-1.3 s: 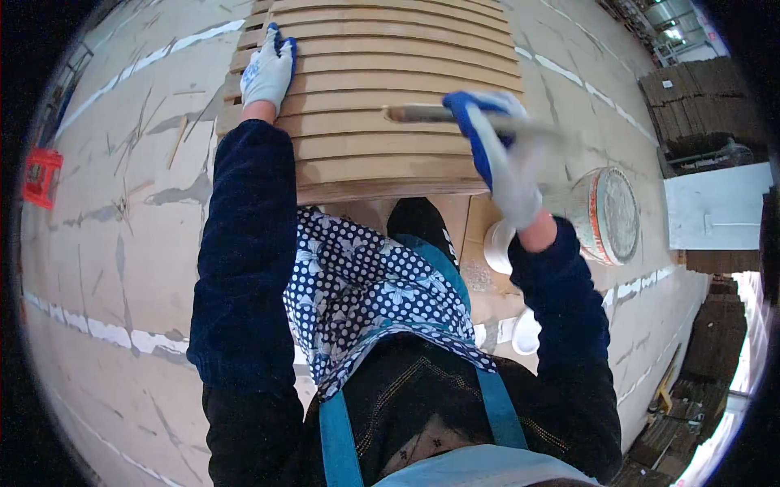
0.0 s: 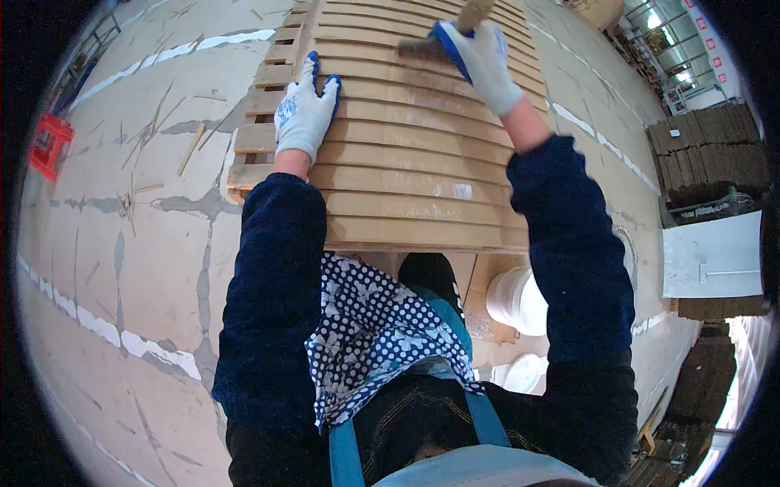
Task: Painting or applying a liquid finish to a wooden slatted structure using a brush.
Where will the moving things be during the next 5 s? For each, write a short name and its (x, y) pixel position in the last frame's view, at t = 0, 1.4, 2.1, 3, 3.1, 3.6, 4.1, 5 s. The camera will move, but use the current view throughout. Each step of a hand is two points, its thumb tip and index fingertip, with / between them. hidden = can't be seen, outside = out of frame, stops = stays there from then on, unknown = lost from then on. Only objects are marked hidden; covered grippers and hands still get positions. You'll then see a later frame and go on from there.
wide wooden-handled brush: (441, 38) (428, 73) (477, 79) (514, 187) (522, 171) (502, 60) (495, 148) (497, 214)
right hand: (435, 42)/(449, 44) (426, 69)/(436, 69) (478, 69)/(480, 75) (519, 170)/(508, 165) (533, 160)/(522, 150) (521, 74)/(511, 50) (510, 146)/(504, 117) (508, 186)/(498, 186)

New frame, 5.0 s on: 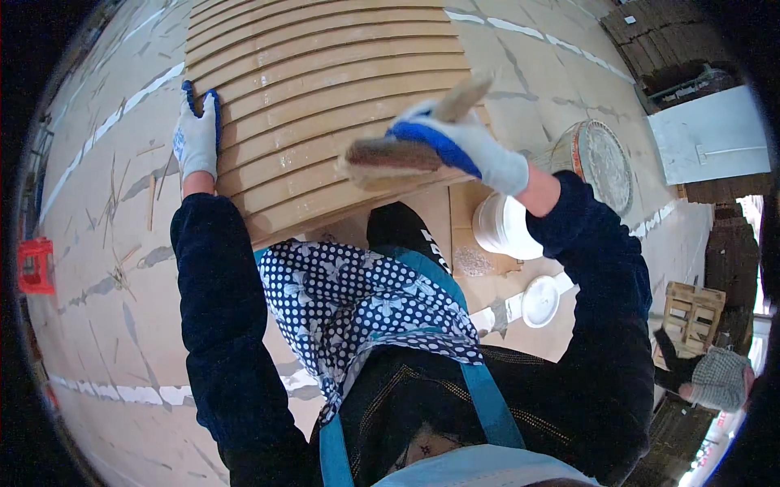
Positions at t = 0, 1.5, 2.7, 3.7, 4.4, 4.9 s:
wide wooden-handled brush: (408, 146) (360, 238) (312, 88) (364, 31) (431, 129) outside
right hand: (404, 113)/(400, 116) (356, 251)/(350, 238) (318, 96)/(315, 88) (359, 24)/(358, 21) (458, 125)/(448, 105) outside

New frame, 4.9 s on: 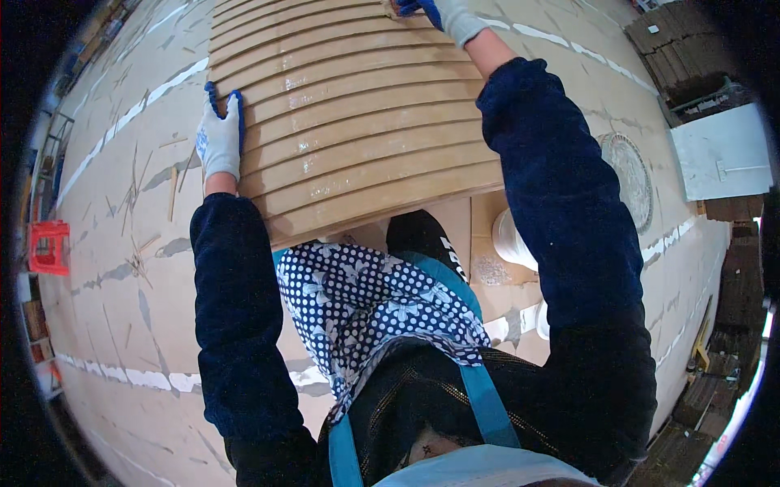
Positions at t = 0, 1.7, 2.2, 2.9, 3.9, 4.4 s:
wide wooden-handled brush: (402, 6) (353, 251) (356, 203) (370, 247) (423, 150) (504, 265)
right hand: outside (351, 258)/(346, 241) (336, 216)/(333, 203) (356, 249)/(355, 233) (421, 149)/(416, 137) (515, 271)/(513, 267)

